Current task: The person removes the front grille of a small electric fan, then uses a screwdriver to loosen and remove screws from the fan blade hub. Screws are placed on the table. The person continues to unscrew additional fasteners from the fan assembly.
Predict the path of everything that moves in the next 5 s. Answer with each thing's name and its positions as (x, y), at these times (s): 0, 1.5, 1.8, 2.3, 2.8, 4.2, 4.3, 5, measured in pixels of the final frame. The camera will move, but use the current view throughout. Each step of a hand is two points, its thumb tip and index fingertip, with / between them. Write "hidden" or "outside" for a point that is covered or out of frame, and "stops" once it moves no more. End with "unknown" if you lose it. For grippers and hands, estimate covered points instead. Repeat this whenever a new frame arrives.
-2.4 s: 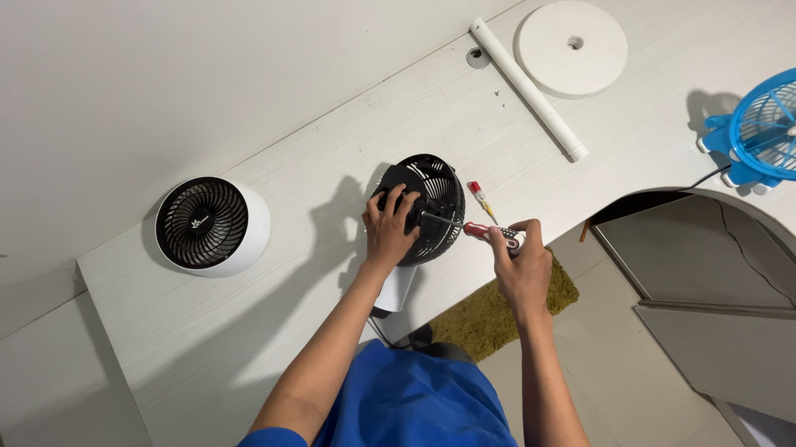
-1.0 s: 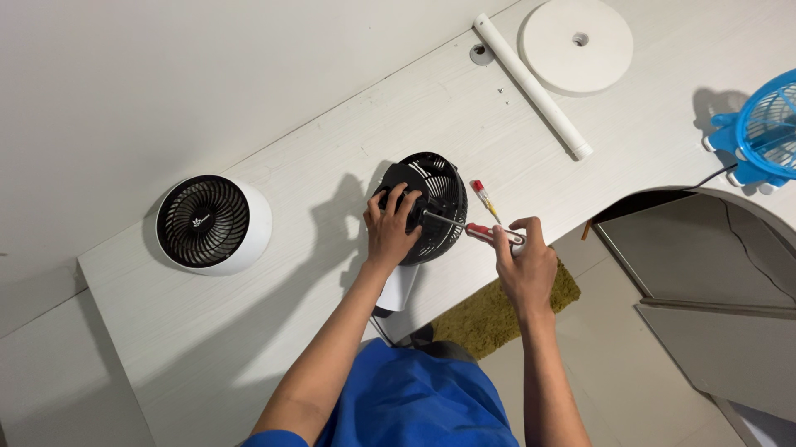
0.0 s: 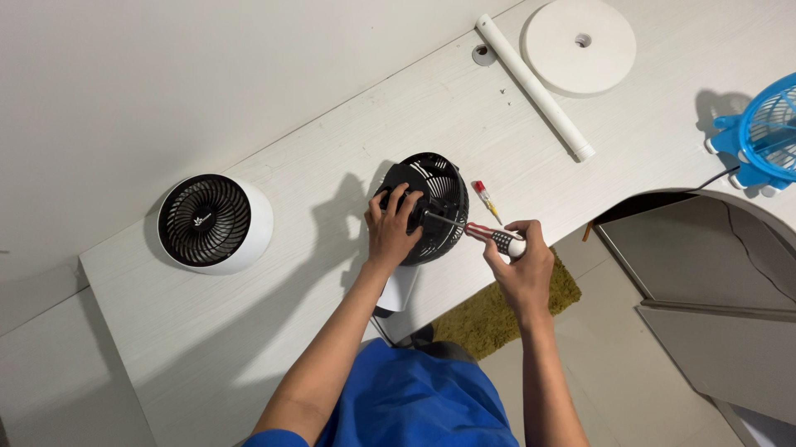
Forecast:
red and white flag-handled screwdriver: (483, 233) (485, 234) (484, 232) (485, 234) (486, 235) (498, 233) stops
left hand: (419, 231)/(420, 195) (419, 230)/(420, 194) (419, 229)/(419, 194) (420, 229)/(420, 194) (420, 229)/(421, 195) (429, 217)/(433, 206) (428, 215)/(434, 205) (428, 210)/(428, 212)
right hand: (492, 240)/(509, 233) (494, 245)/(511, 235) (503, 229)/(511, 231) (501, 226)/(509, 233) (494, 240)/(509, 234) (515, 233)/(520, 230) (513, 237)/(524, 231) (523, 234)/(525, 231)

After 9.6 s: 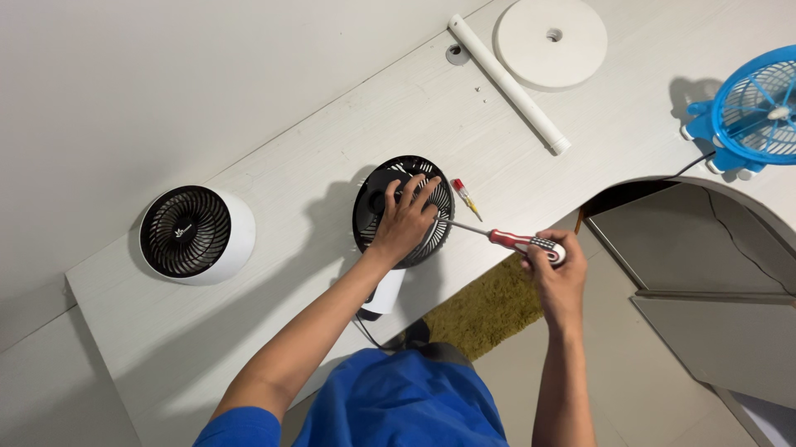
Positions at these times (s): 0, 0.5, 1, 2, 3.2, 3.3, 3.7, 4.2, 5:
red and white flag-handled screwdriver: (506, 240) (530, 249) (501, 242) (526, 200) (523, 161) (523, 161) (522, 160) (500, 190) (472, 228)
small metal screw: hidden hidden (405, 205) (467, 147) (477, 102) (477, 99) stops
left hand: (428, 214)/(426, 219) (431, 206)/(426, 200) (405, 208)/(403, 205) (462, 153)/(463, 151) (471, 116)/(471, 111) (472, 116)/(473, 105) (470, 127)/(471, 118) (451, 153)/(454, 147) (382, 211)/(378, 196)
right hand: (535, 247)/(537, 240) (565, 264)/(567, 258) (536, 256)/(538, 252) (538, 226)/(540, 221) (528, 180)/(535, 168) (527, 179)/(534, 167) (526, 180)/(533, 169) (496, 206)/(510, 196) (447, 242)/(458, 245)

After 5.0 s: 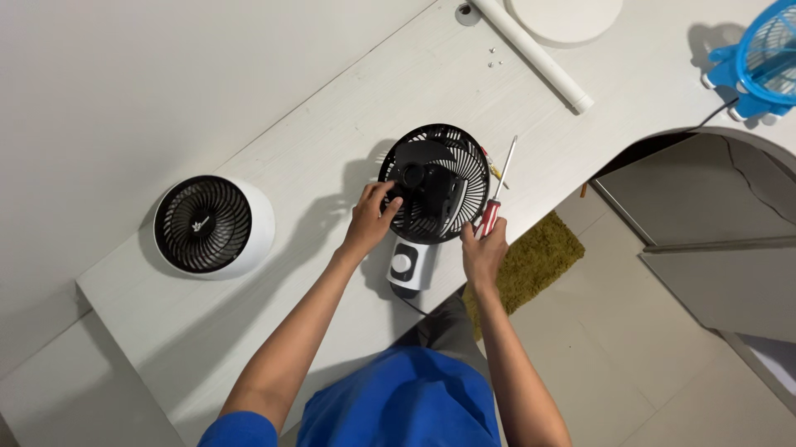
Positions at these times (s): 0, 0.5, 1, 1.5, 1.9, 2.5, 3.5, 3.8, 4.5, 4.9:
black and white fan body with blades: (432, 189) (429, 198) (423, 201) (411, 211) (417, 206) (408, 228) (424, 242) (422, 232) (418, 227) (417, 226)
red and white flag-handled screwdriver: (493, 209) (497, 193) (489, 180) (466, 169) (475, 173) (511, 232) (495, 245) (493, 240) (504, 279) (470, 306)
left hand: (401, 198)/(394, 182) (373, 211)/(386, 185) (393, 239)/(393, 226) (412, 265)/(414, 262) (399, 265)/(398, 255) (439, 285)/(431, 281) (446, 285)/(448, 224) (429, 258)/(437, 206) (417, 243)/(423, 206) (412, 229)/(422, 200)
right hand: (468, 225)/(479, 226) (480, 217)/(488, 209) (477, 202)/(488, 199) (458, 188)/(470, 180) (465, 187)/(481, 184) (496, 242)/(503, 245) (478, 261)/(488, 265) (472, 252)/(483, 257) (500, 297)/(503, 294) (471, 326)/(477, 304)

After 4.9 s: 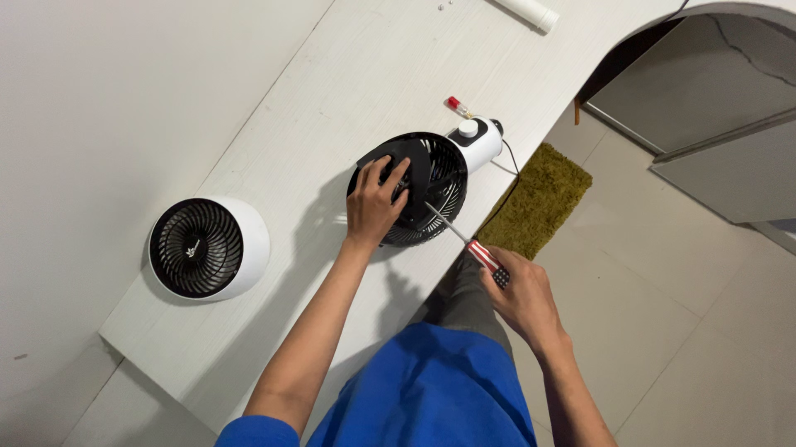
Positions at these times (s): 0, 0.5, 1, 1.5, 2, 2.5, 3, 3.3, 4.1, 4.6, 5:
red and white flag-handled screwdriver: (478, 251) (470, 244) (466, 241) (464, 236) (454, 226) (444, 223) (444, 220) (439, 222) (441, 220) stops
left hand: (406, 192)/(407, 159) (410, 201)/(408, 154) (411, 199)/(408, 153) (410, 198)/(407, 150) (410, 194)/(401, 144) (407, 192)/(398, 140) (404, 195)/(397, 149) (406, 188)/(407, 149) stops
right hand: (483, 270)/(485, 248) (475, 261)/(476, 238) (471, 257)/(474, 238) (475, 248)/(481, 232) (455, 243)/(480, 230) (443, 243)/(461, 228) (445, 234)/(465, 224) (442, 239)/(452, 221) (442, 235)/(462, 217) (446, 234)/(464, 219) (444, 236)/(472, 226)

